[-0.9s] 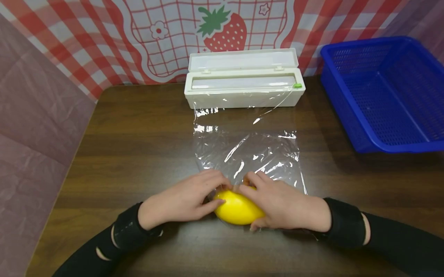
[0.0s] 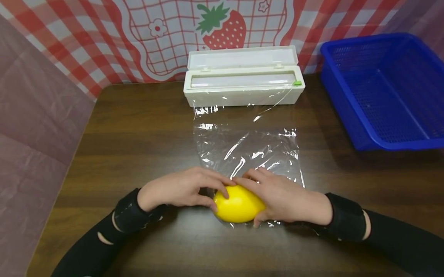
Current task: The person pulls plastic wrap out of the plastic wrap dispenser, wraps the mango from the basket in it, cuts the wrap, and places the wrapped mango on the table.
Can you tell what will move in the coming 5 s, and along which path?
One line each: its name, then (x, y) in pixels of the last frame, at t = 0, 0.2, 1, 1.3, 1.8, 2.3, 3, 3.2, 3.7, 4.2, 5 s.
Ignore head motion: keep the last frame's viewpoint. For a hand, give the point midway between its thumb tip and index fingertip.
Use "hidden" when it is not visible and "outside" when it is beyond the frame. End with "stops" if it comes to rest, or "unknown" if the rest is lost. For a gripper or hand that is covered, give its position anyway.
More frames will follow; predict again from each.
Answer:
yellow mango: (243, 204) (243, 204) (241, 202) (242, 202) (242, 199) (245, 199) (245, 200) (245, 200) (245, 200) (245, 199) (246, 195)
sheet of clear plastic wrap: (248, 155) (248, 155) (246, 154) (247, 154) (247, 153) (247, 153) (248, 153) (247, 153) (246, 152) (244, 151) (243, 146)
left hand: (226, 204) (223, 205) (227, 196) (232, 195) (232, 199) (231, 200) (231, 201) (232, 202) (232, 201) (228, 197) (226, 194)
right hand: (246, 202) (246, 202) (246, 201) (247, 201) (246, 196) (291, 218) (309, 228) (310, 222) (285, 195) (272, 193) (270, 202)

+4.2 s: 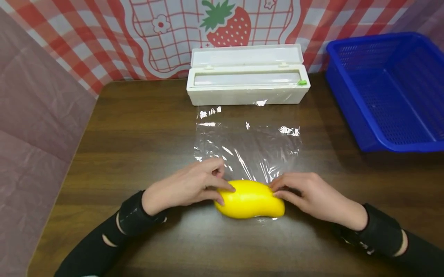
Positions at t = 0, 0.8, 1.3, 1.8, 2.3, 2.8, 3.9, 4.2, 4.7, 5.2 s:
yellow mango: (249, 199) (250, 195) (250, 192) (250, 186) (250, 179) (249, 175) (246, 160) (247, 158) stops
sheet of clear plastic wrap: (248, 151) (248, 147) (248, 144) (247, 142) (247, 138) (246, 135) (245, 128) stops
left hand: (232, 197) (229, 195) (235, 195) (233, 185) (233, 173) (232, 164) (224, 149) (238, 155) (241, 158) (237, 156)
right hand: (276, 194) (274, 203) (273, 191) (275, 178) (277, 173) (274, 164) (274, 148) (272, 149) (260, 160) (261, 156)

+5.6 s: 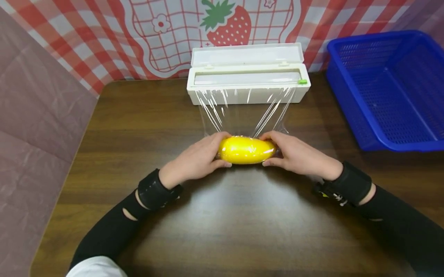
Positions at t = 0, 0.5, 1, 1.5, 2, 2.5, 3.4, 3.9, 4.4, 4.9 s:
yellow mango: (247, 150) (245, 141) (245, 131) (246, 123) (245, 122) (247, 122) (261, 124) stops
sheet of clear plastic wrap: (246, 122) (246, 118) (246, 116) (247, 113) (247, 112) (248, 112) (272, 119) stops
left hand: (235, 151) (232, 138) (231, 128) (228, 117) (228, 121) (225, 112) (279, 89) (297, 84) (301, 84) (299, 78)
right hand: (265, 152) (266, 141) (267, 129) (267, 119) (271, 121) (277, 115) (299, 85) (304, 83) (305, 84) (300, 91)

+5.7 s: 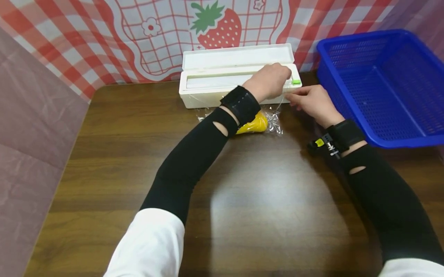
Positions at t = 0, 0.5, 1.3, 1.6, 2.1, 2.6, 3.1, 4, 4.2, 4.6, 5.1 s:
green sliding cutter: (296, 82) (296, 82) (296, 82) (296, 82) (296, 82) (296, 82) (294, 82) (292, 82) (290, 82) (276, 83) (273, 84)
left hand: (287, 83) (288, 83) (291, 85) (292, 82) (294, 84) (293, 81) (303, 77) (295, 88) (291, 89) (281, 88) (275, 84)
right hand: (289, 96) (288, 98) (292, 85) (290, 87) stops

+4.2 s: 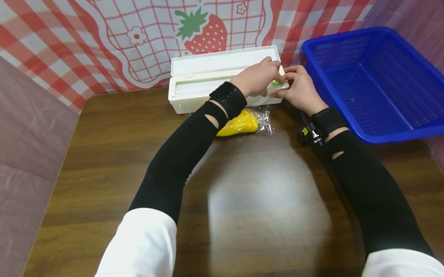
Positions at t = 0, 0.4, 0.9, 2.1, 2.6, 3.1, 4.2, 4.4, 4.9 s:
green sliding cutter: (276, 83) (263, 85) (259, 86) (233, 87) (223, 89) (198, 92) (178, 95) (175, 95) (171, 95)
left hand: (278, 90) (268, 89) (262, 86) (237, 84) (225, 86) (197, 90) (182, 94) (178, 94) (178, 94)

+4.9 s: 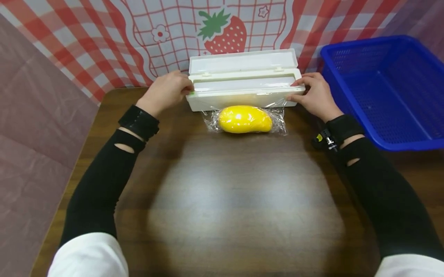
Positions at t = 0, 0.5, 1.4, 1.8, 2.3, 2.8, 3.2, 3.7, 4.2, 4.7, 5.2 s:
yellow mango: (245, 119) (245, 119) (245, 119) (245, 119) (245, 119) (245, 119) (251, 116) (258, 117) (257, 118) (257, 124) (257, 122)
sheet of clear plastic wrap: (245, 115) (250, 114) (250, 115) (251, 117) (251, 120) (251, 120) (251, 115) (260, 117) (258, 118) (258, 124) (259, 123)
left hand: (196, 92) (213, 99) (207, 100) (209, 107) (208, 118) (213, 126) (214, 109) (256, 118) (256, 120) (257, 124) (258, 123)
right hand: (293, 93) (296, 89) (301, 89) (304, 98) (305, 118) (298, 126) (300, 112) (264, 115) (264, 119) (258, 124) (261, 120)

